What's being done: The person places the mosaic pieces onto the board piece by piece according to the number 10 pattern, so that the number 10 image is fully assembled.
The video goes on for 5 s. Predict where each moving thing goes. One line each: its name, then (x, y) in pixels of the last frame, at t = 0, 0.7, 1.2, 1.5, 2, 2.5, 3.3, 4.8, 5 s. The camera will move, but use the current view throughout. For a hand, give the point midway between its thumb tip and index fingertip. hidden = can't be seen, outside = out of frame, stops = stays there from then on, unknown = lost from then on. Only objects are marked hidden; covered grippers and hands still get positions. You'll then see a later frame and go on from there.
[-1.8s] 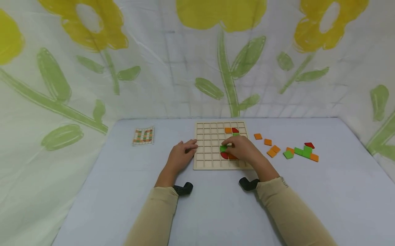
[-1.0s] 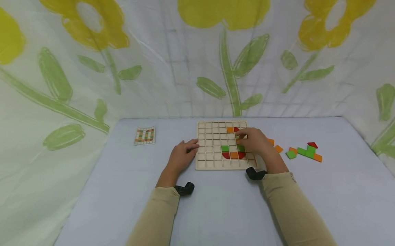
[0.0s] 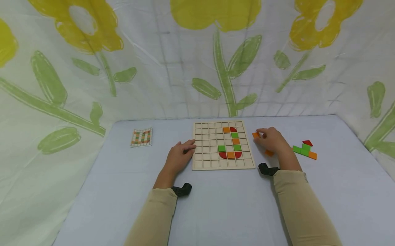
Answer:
orange square tile: (256, 135) (250, 134) (222, 140) stops
green square tile: (306, 148) (306, 148) (306, 148) (306, 148) (306, 148) (306, 148) hidden (257, 137) (256, 138)
orange square tile: (288, 149) (288, 149) (288, 149) (288, 149) (288, 149) (285, 149) (280, 148) hidden hidden
right hand: (254, 135) (247, 135) (219, 141) (217, 143) (233, 134) (266, 131) (288, 140) (254, 139) (253, 138)

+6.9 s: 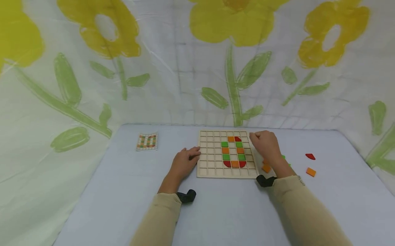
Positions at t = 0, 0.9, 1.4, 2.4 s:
red quarter-circle tile: (310, 156) (309, 154) (306, 154) (225, 138)
right hand: (253, 139) (307, 153) (304, 156) (223, 136)

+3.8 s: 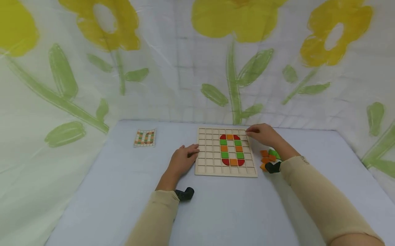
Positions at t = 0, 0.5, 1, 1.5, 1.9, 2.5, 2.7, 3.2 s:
orange square tile: (264, 153) (264, 153) (263, 152) (261, 149) (239, 139) (202, 136) stops
right hand: (244, 133) (262, 151) (261, 153) (259, 151) (237, 139) (201, 137) (200, 137) (202, 133)

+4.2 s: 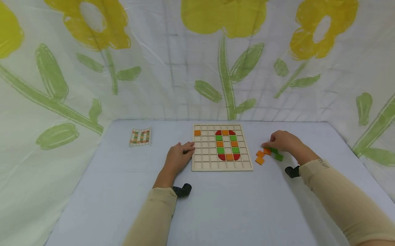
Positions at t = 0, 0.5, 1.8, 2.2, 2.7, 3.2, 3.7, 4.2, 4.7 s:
green square tile: (267, 147) (261, 143) (205, 131) stops
right hand: (265, 147) (260, 145) (203, 131) (202, 132) (202, 132) (234, 130) (260, 148) (257, 154) (257, 152)

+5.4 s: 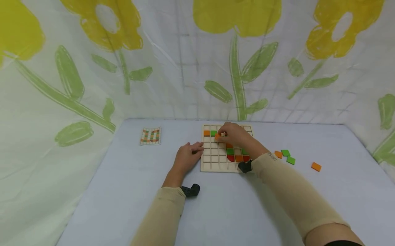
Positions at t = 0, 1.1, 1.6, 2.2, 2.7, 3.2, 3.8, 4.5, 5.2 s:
green square tile: (286, 153) (286, 153) (286, 153) (286, 153) (285, 152) (285, 153) (285, 153) (228, 141) (214, 144)
right hand: (215, 138) (213, 137) (249, 138) (281, 152) (281, 154) (281, 155) (282, 154) (225, 143) (211, 144)

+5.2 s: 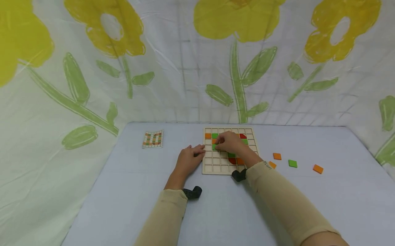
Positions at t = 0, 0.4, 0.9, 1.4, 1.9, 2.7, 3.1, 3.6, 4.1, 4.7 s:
orange square tile: (277, 156) (277, 156) (277, 156) (277, 156) (277, 156) (272, 152) (237, 151) (216, 153) stops
right hand: (213, 147) (212, 147) (233, 142) (265, 147) (273, 153) (269, 152) (234, 151) (213, 151) (216, 151) (261, 152)

